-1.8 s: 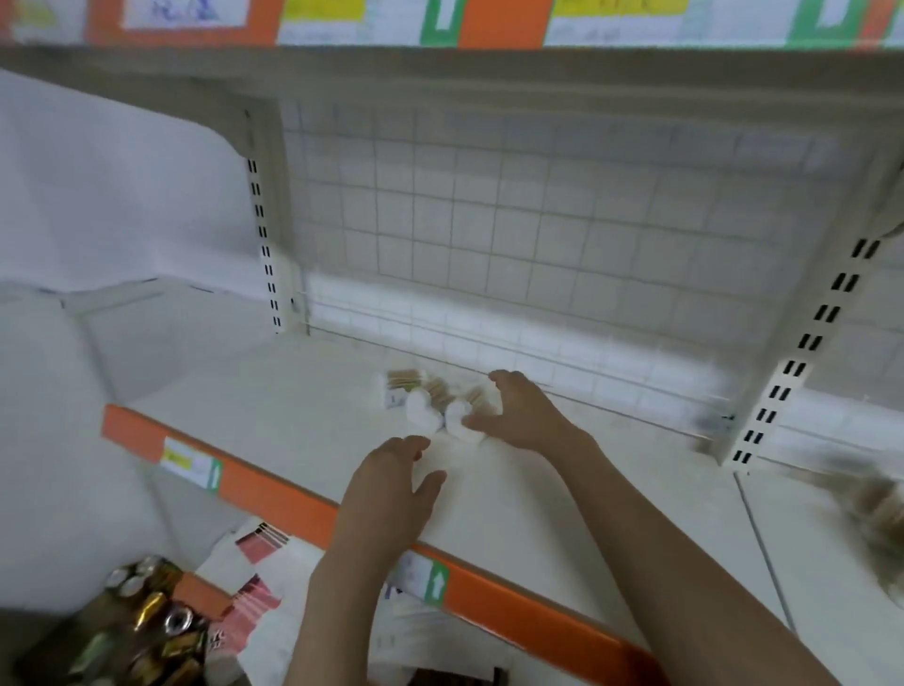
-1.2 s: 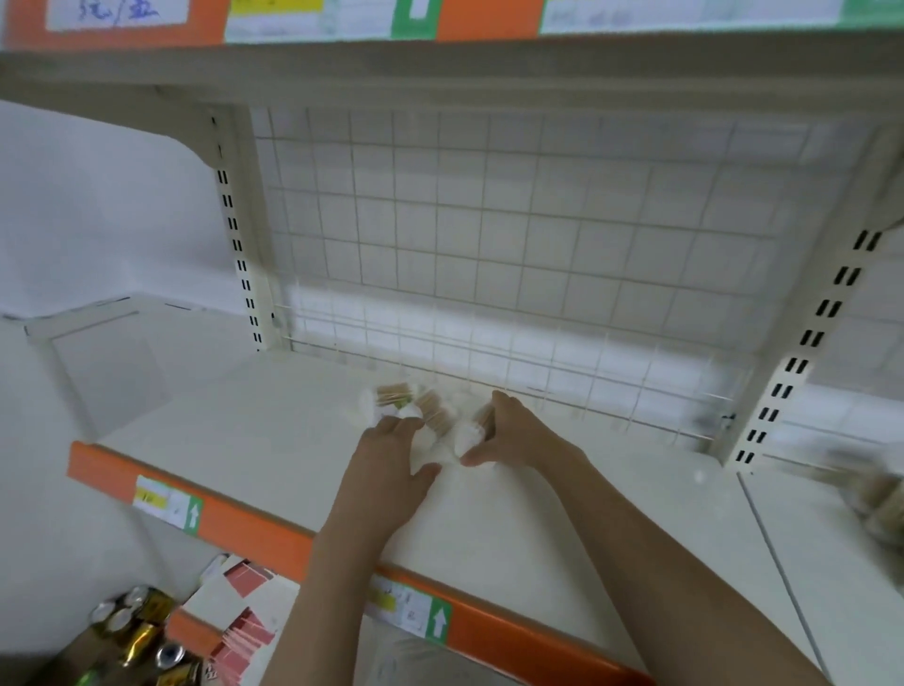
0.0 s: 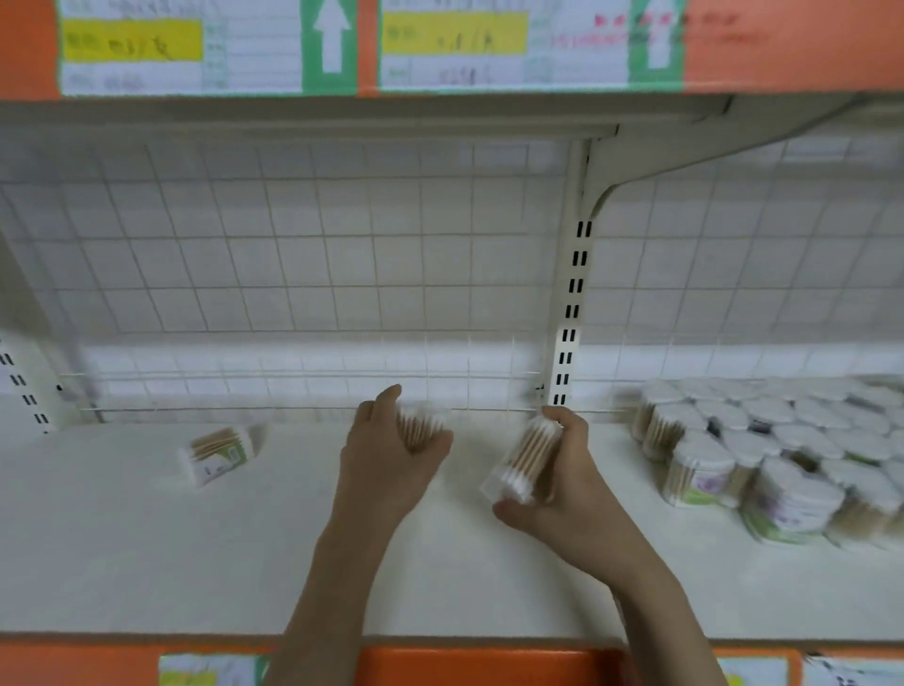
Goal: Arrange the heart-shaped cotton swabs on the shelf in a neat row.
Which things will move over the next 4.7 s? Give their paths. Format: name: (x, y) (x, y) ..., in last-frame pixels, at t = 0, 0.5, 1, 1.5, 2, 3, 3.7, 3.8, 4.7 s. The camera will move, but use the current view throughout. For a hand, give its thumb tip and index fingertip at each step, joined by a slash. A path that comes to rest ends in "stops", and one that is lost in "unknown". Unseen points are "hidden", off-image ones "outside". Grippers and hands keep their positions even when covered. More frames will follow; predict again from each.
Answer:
heart-shaped cotton swab box: (524, 463) (813, 536) outside outside (859, 575) (832, 541) stops
heart-shaped cotton swab box: (421, 429) (675, 500) (743, 509) (741, 498) (730, 497) hidden (709, 485) stops
heart-shaped cotton swab box: (216, 454) (216, 454) (216, 454) (216, 454) (216, 454) (216, 454) hidden hidden (491, 450)
left hand: (450, 426)/(399, 374) (720, 523)/(659, 446) (785, 535)/(727, 462) (791, 524)/(724, 452) (777, 521)/(716, 455) (621, 495)/(582, 450) (268, 451)/(234, 410) (246, 453)/(226, 423) (514, 464)/(471, 430)
right hand: (495, 506)/(534, 409) (776, 577)/(807, 461) outside (903, 575)/outside (877, 598)/(850, 528) (723, 520)/(701, 466) (469, 507)/(469, 455) (465, 503)/(468, 451) (588, 520)/(590, 465)

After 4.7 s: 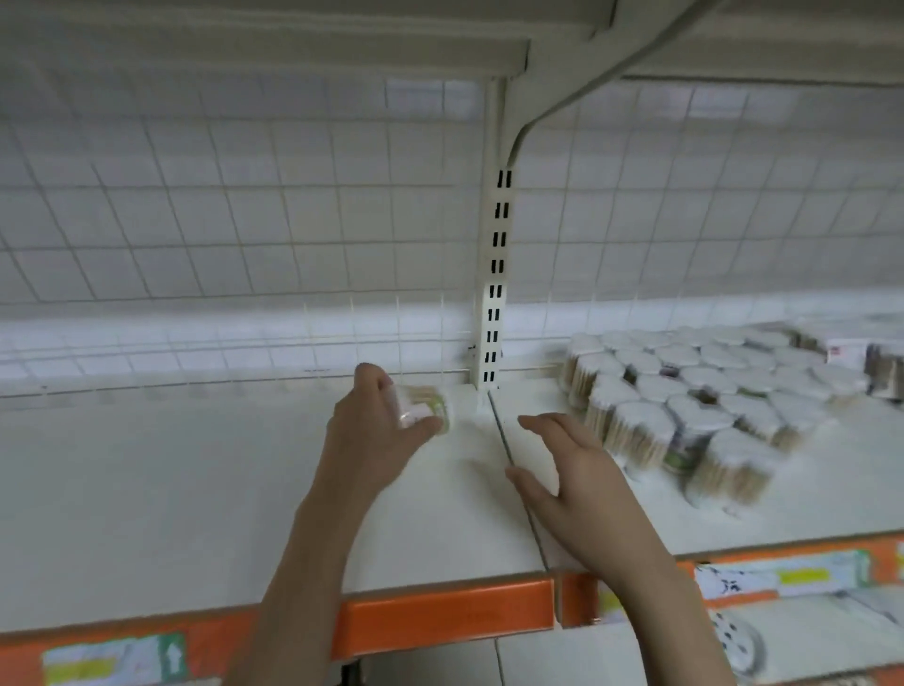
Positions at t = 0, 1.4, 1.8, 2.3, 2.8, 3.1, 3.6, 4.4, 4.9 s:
heart-shaped cotton swab box: (420, 409) (658, 478) (635, 490) stops
heart-shaped cotton swab box: (581, 352) (581, 352) (581, 352) (596, 347) (589, 344) (602, 339) (610, 339) (632, 334) (668, 332)
left hand: (437, 418)/(392, 386) (758, 416)/(696, 388) (622, 321)/(602, 310) (605, 336)/(578, 329) (597, 346)/(568, 329) (591, 340)/(573, 349) (597, 343)/(581, 329) (590, 348)/(576, 335) (626, 355)/(576, 361)
right hand: (507, 463)/(510, 412) (762, 447)/(732, 411) (669, 327)/(650, 315) (612, 338)/(654, 327) (610, 343)/(613, 339) (622, 345)/(602, 340) (612, 344)/(619, 335) (619, 346)/(607, 330) (663, 363)/(636, 352)

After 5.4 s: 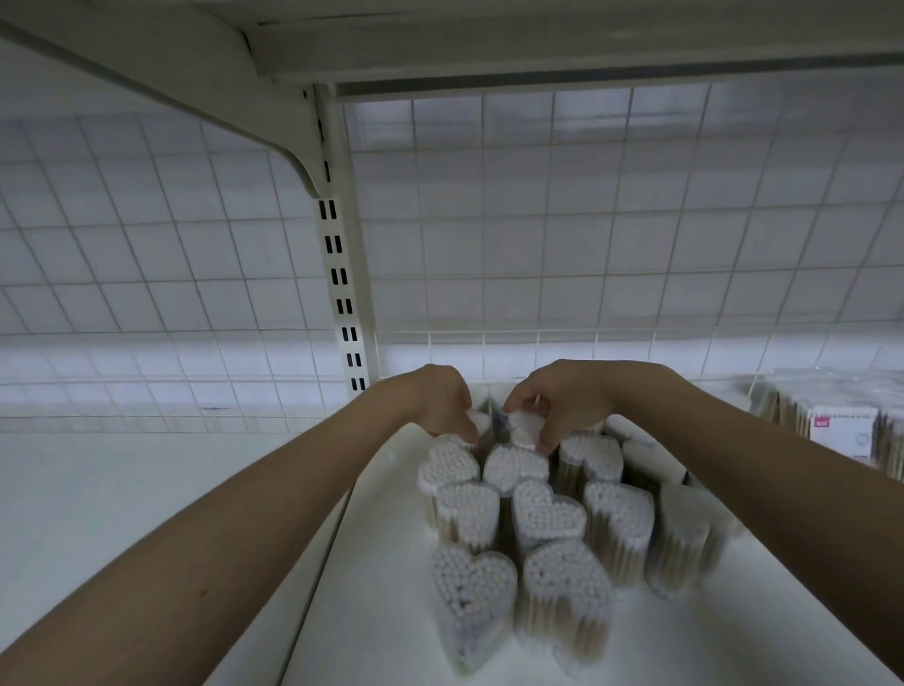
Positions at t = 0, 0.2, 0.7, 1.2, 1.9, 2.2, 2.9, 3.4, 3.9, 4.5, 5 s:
heart-shaped cotton swab box: (470, 427) (462, 426) (441, 430) (438, 425) (439, 430) (441, 427) (451, 438) (455, 434) (460, 429) (462, 432) (467, 433)
heart-shaped cotton swab box: (525, 429) (521, 428) (503, 429) (503, 429) (503, 429) (504, 429) (517, 439) (517, 433) (514, 429) (515, 427) (522, 428)
left hand: (479, 434)/(462, 416) (447, 432)/(466, 405) (473, 416)/(448, 391) (450, 404)/(435, 404) (438, 425)/(444, 402) (424, 424)/(445, 394) (423, 450)/(447, 440) (491, 442)/(488, 436) (457, 413)/(470, 408) (469, 414)/(456, 430) (442, 395)/(445, 382)
right hand: (532, 451)/(499, 406) (522, 446)/(504, 402) (503, 436)/(543, 417) (500, 428)/(521, 409) (499, 418)/(517, 401) (494, 417)/(511, 406) (475, 423)/(484, 428) (498, 416)/(498, 414) (511, 429)/(505, 405) (511, 431)/(506, 403) (525, 383)/(532, 390)

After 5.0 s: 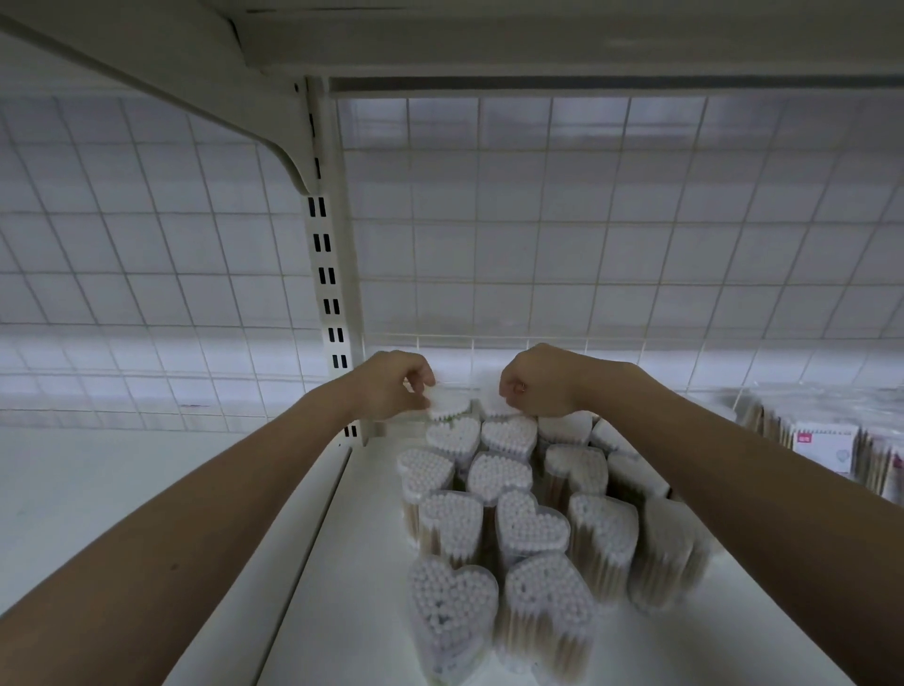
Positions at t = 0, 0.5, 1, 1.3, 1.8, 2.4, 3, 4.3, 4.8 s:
heart-shaped cotton swab box: (446, 405) (436, 408) (427, 408) (417, 407) (400, 427) (416, 396) (437, 405) (448, 402) (450, 401)
left hand: (429, 399)/(433, 386) (430, 408)/(434, 386) (434, 402)/(422, 383) (416, 432)/(434, 384) (390, 436)/(411, 382) (410, 422)/(407, 380) (429, 433)/(414, 403) (448, 408)/(443, 383) (445, 391)/(436, 371)
right hand: (513, 390)/(520, 397) (496, 401)/(485, 386) (487, 404)/(477, 386) (485, 407)/(479, 386) (480, 404)/(478, 384) (494, 396)/(488, 382) (475, 407)/(485, 383) (500, 417)/(490, 404) (512, 409)/(494, 400)

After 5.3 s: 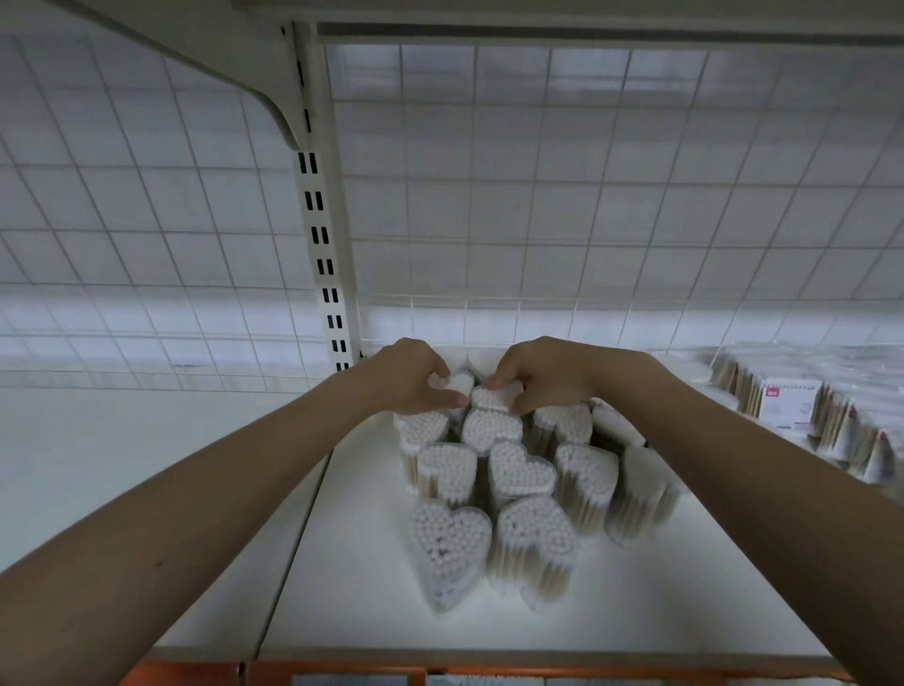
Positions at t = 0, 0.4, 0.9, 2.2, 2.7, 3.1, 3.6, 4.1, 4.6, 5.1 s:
left hand: (467, 398)/(445, 378) (449, 398)/(429, 388) (445, 395)/(442, 368) (433, 407)/(422, 380) (444, 390)/(443, 360) (443, 390)/(440, 364) (444, 395)/(446, 360) (448, 393)/(444, 371) (450, 395)/(445, 368) (448, 382)/(445, 349)
right hand: (509, 410)/(481, 384) (509, 410)/(480, 379) (495, 404)/(486, 371) (495, 386)/(525, 386) (483, 398)/(500, 372) (484, 395)/(497, 368) (498, 369)/(521, 386) (492, 379)/(483, 364) (483, 398)/(480, 365) (484, 384)/(485, 353)

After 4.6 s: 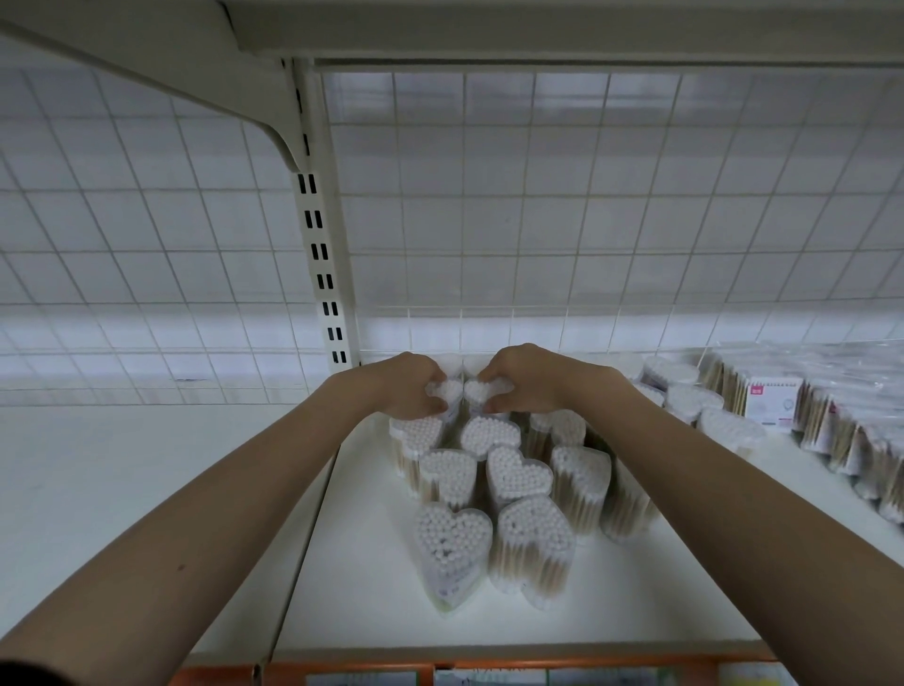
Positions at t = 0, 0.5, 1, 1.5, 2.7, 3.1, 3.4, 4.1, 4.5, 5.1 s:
heart-shaped cotton swab box: (415, 438) (415, 438) (417, 435) (396, 446) (404, 448) (405, 448) (406, 449) (420, 444) (430, 441) (441, 437)
heart-shaped cotton swab box: (490, 436) (490, 436) (483, 432) (477, 429) (476, 440) (472, 438) (467, 431) (482, 426) (485, 434) (490, 434)
left hand: (449, 401)/(443, 376) (446, 389)/(443, 358) (431, 444)/(419, 409) (361, 433)/(423, 408) (408, 451)/(428, 405) (410, 451)/(429, 403) (411, 450)/(428, 404) (430, 449)/(443, 400) (434, 459)/(450, 408) (424, 435)/(439, 421)
right hand: (481, 404)/(477, 372) (481, 390)/(481, 360) (478, 441)/(470, 414) (462, 447)/(467, 413) (474, 418)/(454, 405) (438, 445)/(477, 422) (478, 438)/(437, 414) (492, 439)/(475, 405) (490, 451)/(477, 420) (490, 438)/(478, 411)

